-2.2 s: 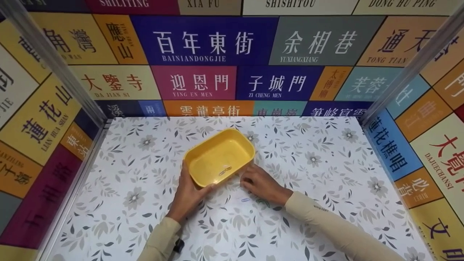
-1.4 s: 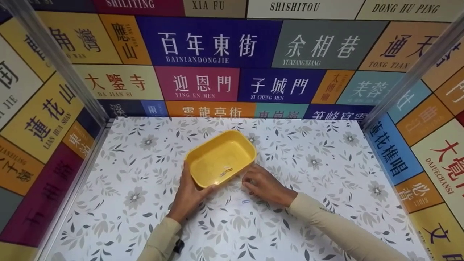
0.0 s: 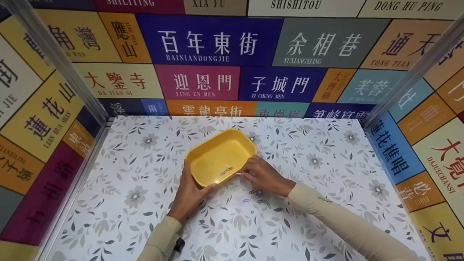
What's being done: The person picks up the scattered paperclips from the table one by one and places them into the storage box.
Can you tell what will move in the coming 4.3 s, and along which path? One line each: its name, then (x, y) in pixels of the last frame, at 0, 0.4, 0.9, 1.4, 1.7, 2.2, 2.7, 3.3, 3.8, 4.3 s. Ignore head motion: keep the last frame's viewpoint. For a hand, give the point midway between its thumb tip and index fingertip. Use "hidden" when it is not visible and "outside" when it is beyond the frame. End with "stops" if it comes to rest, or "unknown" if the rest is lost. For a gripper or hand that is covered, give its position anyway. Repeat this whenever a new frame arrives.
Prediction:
yellow paperclip: (239, 174) (239, 172) (237, 169) (236, 165) (236, 162) (236, 160) (236, 161) hidden hidden hidden
right hand: (245, 171) (245, 170) (244, 166) (241, 162) (241, 159) (240, 157) (240, 158) (241, 164) (245, 175) (247, 188)

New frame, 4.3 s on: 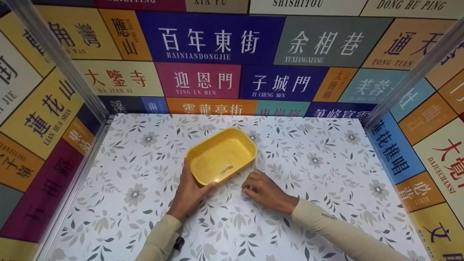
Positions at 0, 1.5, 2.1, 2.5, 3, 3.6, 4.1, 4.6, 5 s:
white paperclip: hidden hidden hidden hidden hidden hidden (241, 181) (235, 175) (233, 169)
right hand: (247, 187) (247, 192) (246, 191) (246, 191) (246, 192) (246, 187) (246, 181) (243, 173) (242, 167)

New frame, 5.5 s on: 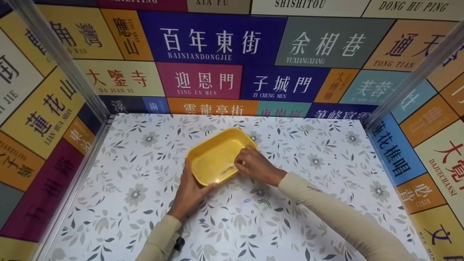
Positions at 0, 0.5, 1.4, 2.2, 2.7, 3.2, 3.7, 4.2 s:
right hand: (240, 162) (238, 159) (234, 155) (232, 159) (239, 168) (242, 178) (250, 195) (253, 202)

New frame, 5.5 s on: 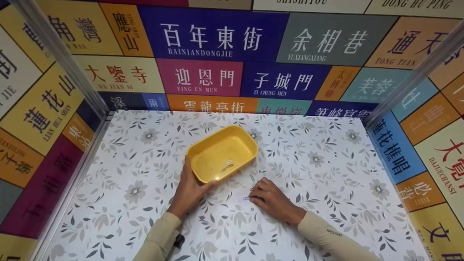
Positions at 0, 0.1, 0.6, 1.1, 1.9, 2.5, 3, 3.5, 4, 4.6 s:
blue paperclip: (246, 198) (247, 198) (250, 195) (249, 189) (244, 182) (239, 171) (237, 165) (236, 161) (235, 156) (236, 155)
right hand: (254, 195) (254, 195) (256, 192) (257, 188) (251, 180) (247, 169) (245, 163) (242, 158) (242, 152) (240, 150)

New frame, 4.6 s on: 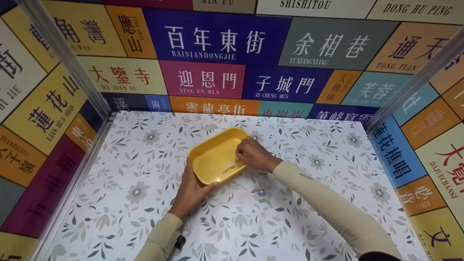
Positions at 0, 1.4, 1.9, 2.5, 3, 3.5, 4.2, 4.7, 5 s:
right hand: (242, 152) (246, 169) (250, 180) (257, 190) (260, 188) (260, 188) (266, 193) stops

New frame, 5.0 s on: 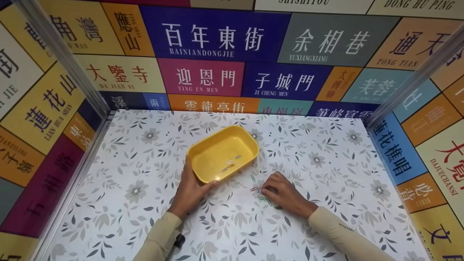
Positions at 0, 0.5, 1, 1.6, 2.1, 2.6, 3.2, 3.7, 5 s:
blue paperclip: (261, 191) (258, 189) (253, 184) (248, 178) (242, 171) (235, 165) (230, 161) (229, 157) (230, 157)
right hand: (266, 188) (264, 185) (258, 181) (254, 175) (249, 167) (242, 163) (237, 158) (235, 154) (238, 152)

